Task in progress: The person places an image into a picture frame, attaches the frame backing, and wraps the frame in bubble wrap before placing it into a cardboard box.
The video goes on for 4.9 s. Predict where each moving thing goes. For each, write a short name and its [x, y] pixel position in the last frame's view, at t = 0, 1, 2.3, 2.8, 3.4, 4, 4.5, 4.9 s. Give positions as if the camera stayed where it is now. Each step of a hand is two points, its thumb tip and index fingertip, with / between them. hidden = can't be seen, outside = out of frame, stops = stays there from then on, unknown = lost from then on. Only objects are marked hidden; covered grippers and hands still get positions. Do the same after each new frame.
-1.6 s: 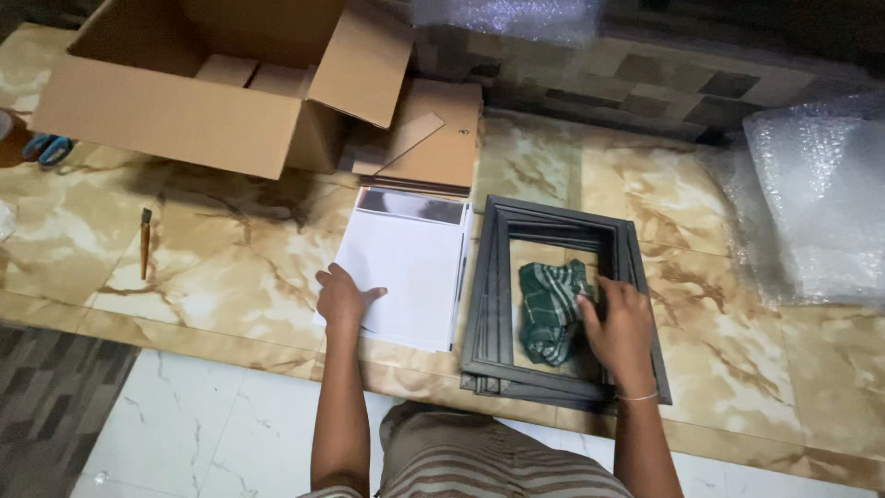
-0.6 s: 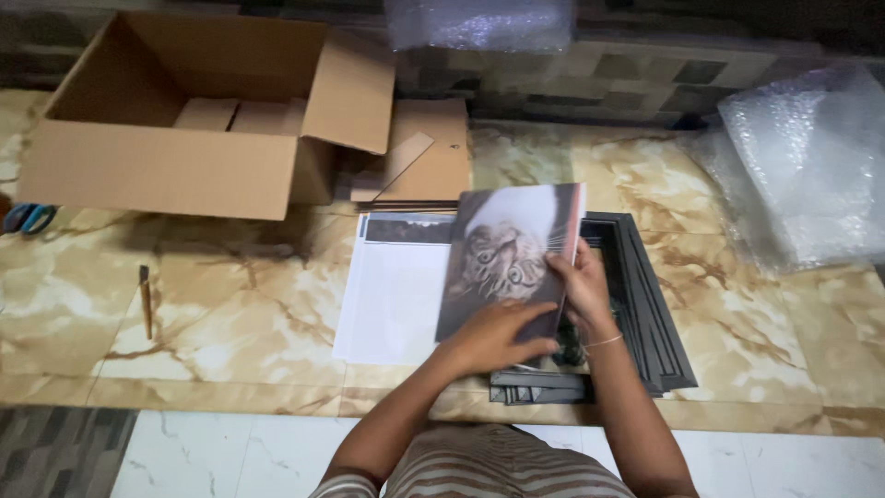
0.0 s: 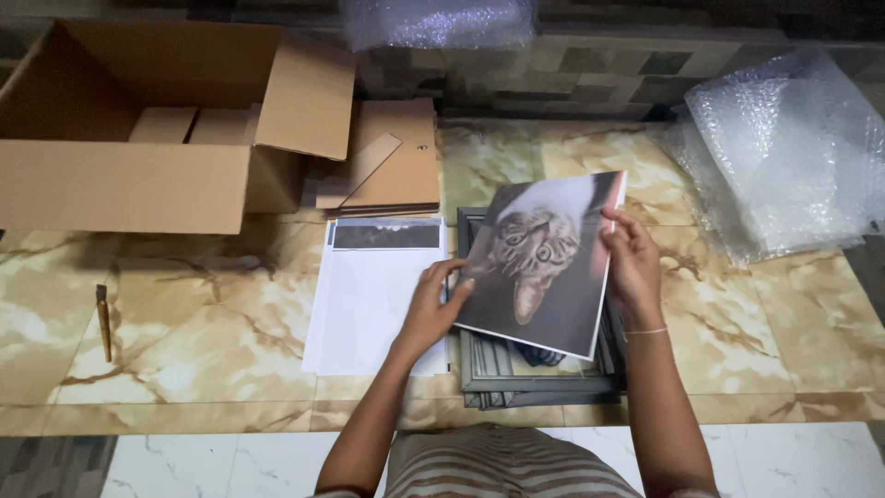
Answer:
cat photo print: [542, 260] [549, 208] [542, 288] [541, 293] [547, 300] [542, 299] stops
left hand: [468, 280]/[459, 261] [475, 274]/[475, 253] [481, 315]/[470, 290] [502, 309]/[482, 280] [510, 280]/[487, 255] [479, 277]/[457, 252] [467, 280]/[456, 276] [465, 284]/[455, 273]
right hand: [602, 239]/[609, 213] [624, 217]/[631, 207] [590, 313]/[601, 290] [554, 318]/[561, 288] [546, 280]/[555, 245] [561, 280]/[567, 252] [589, 286]/[606, 262] [585, 282]/[603, 262]

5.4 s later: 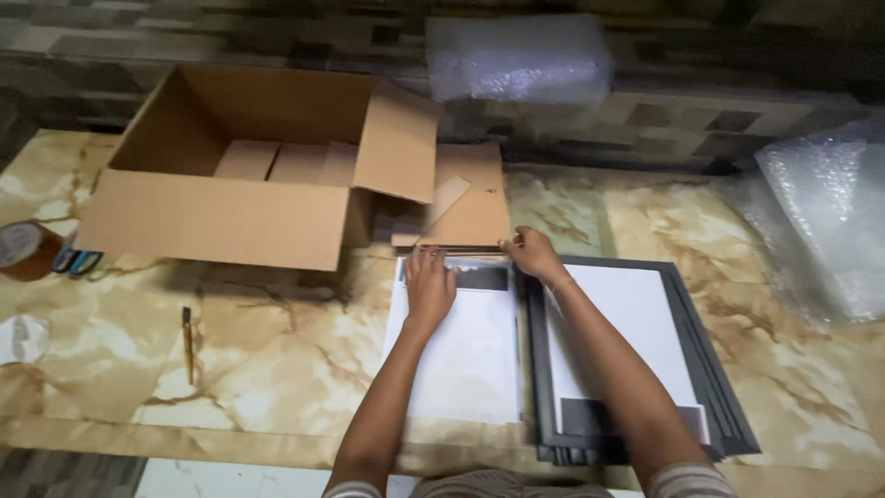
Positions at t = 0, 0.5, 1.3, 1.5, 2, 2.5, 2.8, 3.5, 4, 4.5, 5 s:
dark gray picture frame: [622, 356] [622, 356] [622, 356] [622, 356] [622, 356] [622, 356] [616, 343] [609, 351] [614, 348] [606, 342] [608, 342]
brown backing board with stand: [456, 195] [460, 195] [464, 193] [470, 188] [550, 229] [629, 319] [692, 344] [645, 347] [618, 342] stops
left hand: [454, 271]/[445, 256] [456, 256]/[451, 239] [443, 251]/[457, 238] [453, 252]/[463, 237] [475, 265]/[466, 246] [561, 336]/[555, 313] [568, 350]/[566, 332] [554, 363]/[546, 337] [548, 352]/[547, 323] [549, 341]/[538, 310] [553, 354]/[539, 310]
right hand: [503, 244]/[514, 228] [497, 236]/[512, 232] [504, 230]/[523, 222] [517, 219]/[519, 220] [619, 280]/[618, 275] [717, 354]/[707, 340] [777, 380]/[775, 367] [738, 366]/[735, 350] [693, 367]/[693, 354] [685, 380]/[688, 363] [681, 377]/[690, 362]

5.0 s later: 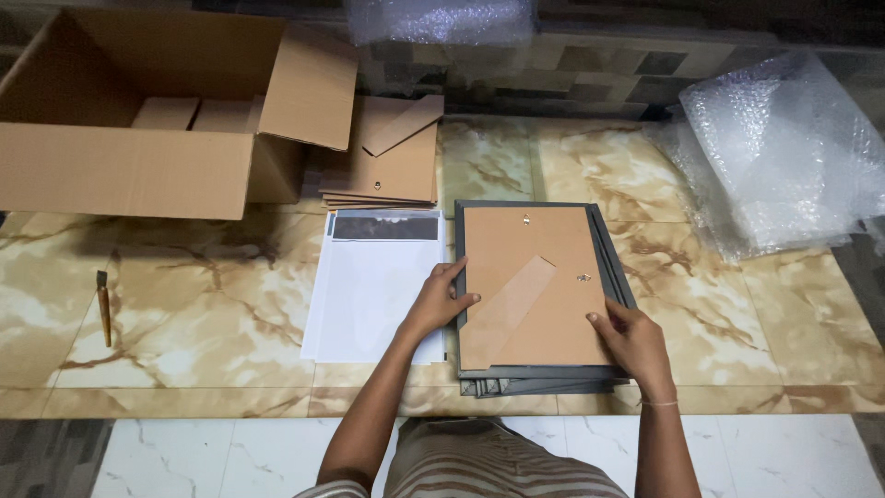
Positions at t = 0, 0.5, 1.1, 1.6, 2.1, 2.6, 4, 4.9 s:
dark gray picture frame: [534, 288] [534, 287] [532, 283] [532, 284] [531, 287] [532, 287] [527, 284] [504, 282]
brown backing board with stand: [532, 285] [531, 284] [529, 282] [531, 283] [529, 286] [531, 285] [528, 285] [503, 283]
clear bubble wrap sheet: hidden hidden hidden hidden hidden hidden [795, 158] [677, 174]
clear bubble wrap sheet: [779, 152] [779, 152] [779, 152] [779, 152] [779, 152] [779, 152] [787, 147] [697, 158]
left hand: [476, 300]/[465, 260] [474, 304]/[462, 260] [472, 285]/[463, 276] [465, 280]/[455, 279] [472, 259]/[452, 259] [481, 301]/[456, 284] [460, 311]/[465, 320] [450, 326]/[424, 307]
right hand: [591, 313]/[603, 299] [586, 314]/[611, 292] [589, 296]/[604, 285] [589, 301]/[605, 287] [565, 230]/[589, 217] [573, 297]/[603, 260] [766, 202]/[769, 199] [709, 193]/[747, 203]

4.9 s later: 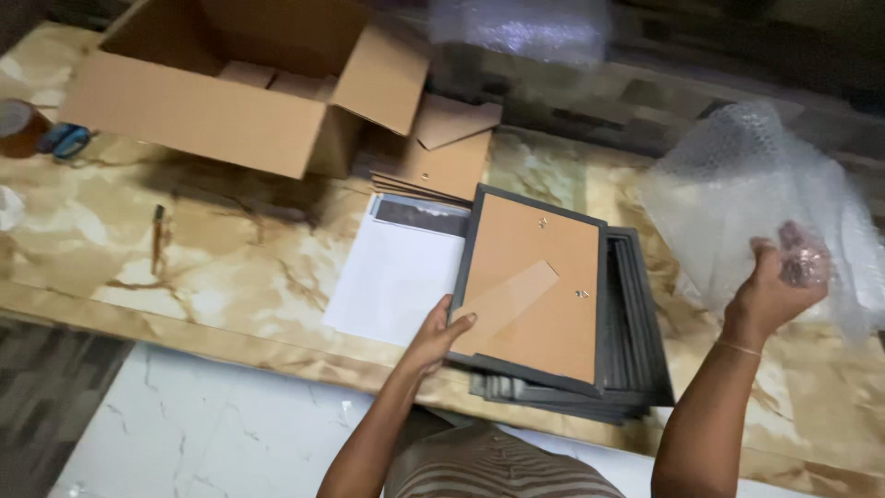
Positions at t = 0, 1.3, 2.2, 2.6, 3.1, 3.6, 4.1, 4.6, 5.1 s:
dark gray picture frame: [531, 288] [325, 221] [411, 270] stops
brown backing board with stand: [530, 288] [328, 222] [412, 270] [412, 270] stops
clear bubble wrap sheet: [733, 214] [485, 264] [518, 277] [525, 276] [505, 271] [506, 271] [500, 264] [502, 262] [493, 267]
clear bubble wrap sheet: [754, 208] [510, 200] [554, 201] [573, 203] [592, 214] [604, 218] [606, 226] [637, 215] [638, 220]
left hand: [470, 316]/[446, 296] [243, 291]/[243, 267] [340, 303]/[342, 289] [343, 301]/[343, 286] [352, 304]/[332, 306] [440, 243]/[441, 240] [522, 244]/[523, 217] [495, 220]/[498, 222] [526, 247]/[520, 230]
right hand: [763, 238]/[802, 257] [498, 278]/[509, 273] [577, 247]/[595, 238] [595, 267]/[617, 250] [641, 289]/[636, 257] [538, 228]/[535, 200] [560, 223]/[545, 212] [636, 230]/[623, 211] [604, 267]/[629, 225]

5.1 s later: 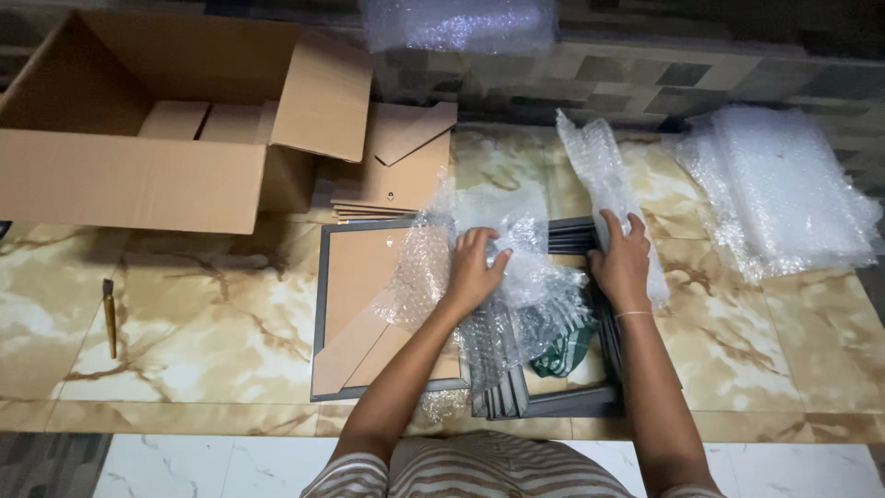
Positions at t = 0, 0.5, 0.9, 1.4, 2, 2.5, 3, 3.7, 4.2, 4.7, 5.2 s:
clear bubble wrap sheet: [477, 284] [483, 269] [487, 278] [476, 272] [479, 272] [482, 272] [455, 270] [418, 260] [475, 268] [463, 282] [466, 276]
clear bubble wrap sheet: [611, 201] [613, 205] [595, 224] [813, 168] [806, 180] [787, 186] stops
left hand: [507, 257]/[498, 240] [559, 289]/[556, 271] [527, 293]/[521, 279] [531, 308]/[523, 285] [530, 308]/[527, 289] [506, 299]/[497, 284] [423, 311]/[415, 279] [324, 296]/[307, 283] [329, 288]/[316, 275] [355, 292]/[338, 267] [496, 361]/[500, 333]
right hand: [587, 259]/[604, 214] [629, 281]/[610, 255] [642, 271]/[684, 254] [833, 218]/[848, 210] [713, 215]/[743, 206] [559, 278]/[554, 248] [448, 296]/[457, 260] [400, 316]/[426, 261] [521, 295]/[540, 274] [570, 357]/[581, 342] [607, 303]/[630, 293]

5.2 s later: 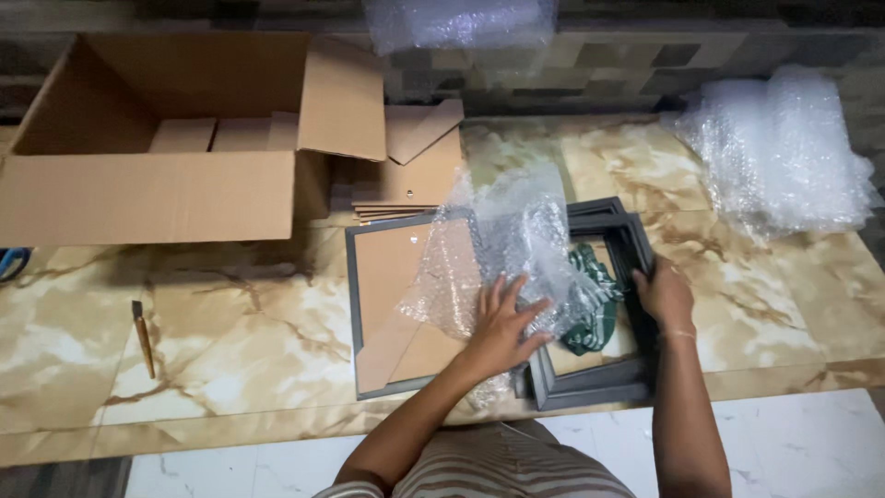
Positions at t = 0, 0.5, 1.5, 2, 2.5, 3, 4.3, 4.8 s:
dark gray picture frame: [422, 302] [422, 302] [422, 302] [421, 298] [421, 295] [431, 297] [690, 296] [654, 275]
brown backing board with stand: [422, 302] [422, 302] [422, 302] [421, 298] [421, 295] [431, 297] [690, 296] [654, 275]
clear bubble wrap sheet: [505, 263] [500, 255] [528, 259] [515, 258] stops
stack of dark gray frames: [588, 304] [570, 299] [608, 291] [624, 292] stops
left hand: [550, 340]/[550, 313] [531, 310]/[534, 294] [549, 304]/[554, 296] [386, 316]/[365, 308] [369, 308]/[348, 298] [367, 307]/[355, 303] [618, 295]/[607, 290] [598, 284]/[577, 290]
right hand: [636, 278]/[656, 267] [608, 276]/[630, 254] [639, 251]/[666, 218] [483, 323]/[486, 285] [485, 308]/[500, 295] [484, 293]/[496, 312] [758, 319]/[752, 321] [712, 295]/[706, 298]

